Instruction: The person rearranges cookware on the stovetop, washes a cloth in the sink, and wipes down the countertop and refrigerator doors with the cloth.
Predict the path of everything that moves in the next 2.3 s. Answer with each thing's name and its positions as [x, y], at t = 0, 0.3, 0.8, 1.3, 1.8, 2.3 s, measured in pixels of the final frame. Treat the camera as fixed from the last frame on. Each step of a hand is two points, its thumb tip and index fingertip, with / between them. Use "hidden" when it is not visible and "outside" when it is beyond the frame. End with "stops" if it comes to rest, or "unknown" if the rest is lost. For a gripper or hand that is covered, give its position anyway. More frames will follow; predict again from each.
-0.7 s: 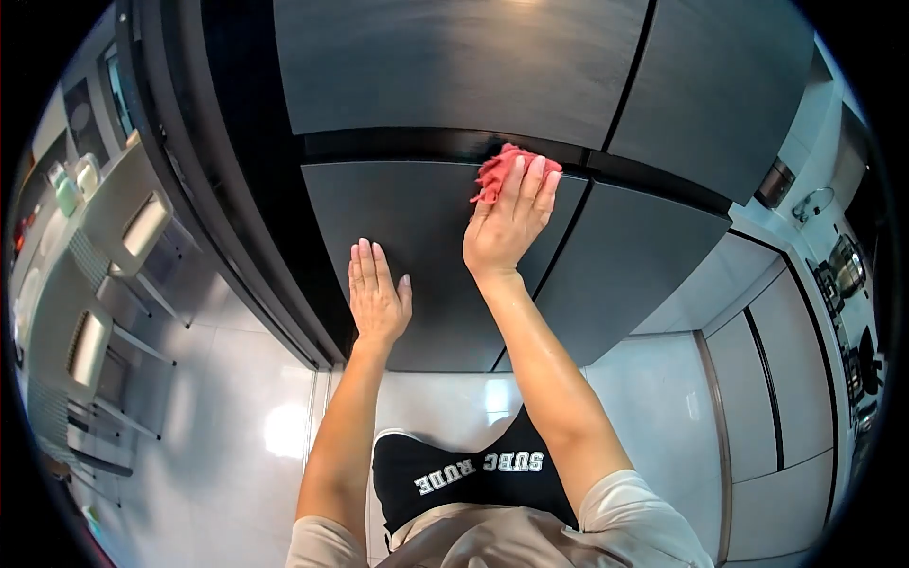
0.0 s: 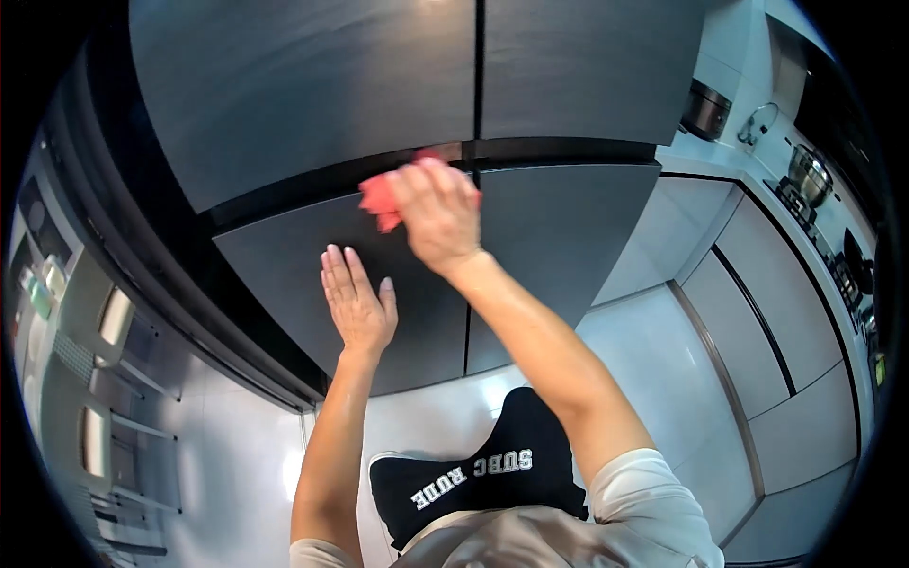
red cloth: [403, 192] [572, 170] [552, 167] [590, 164] [536, 152] [656, 154]
left hand: [383, 279]/[346, 248] [456, 223]/[430, 176] [454, 219]/[431, 173] [448, 222]/[431, 174] [486, 210]/[468, 160] [637, 145]/[626, 171]
right hand: [408, 205]/[396, 174] [575, 175]/[578, 152] [557, 173]/[559, 156] [593, 173]/[596, 148] [534, 140]/[570, 135] [682, 132]/[650, 127]

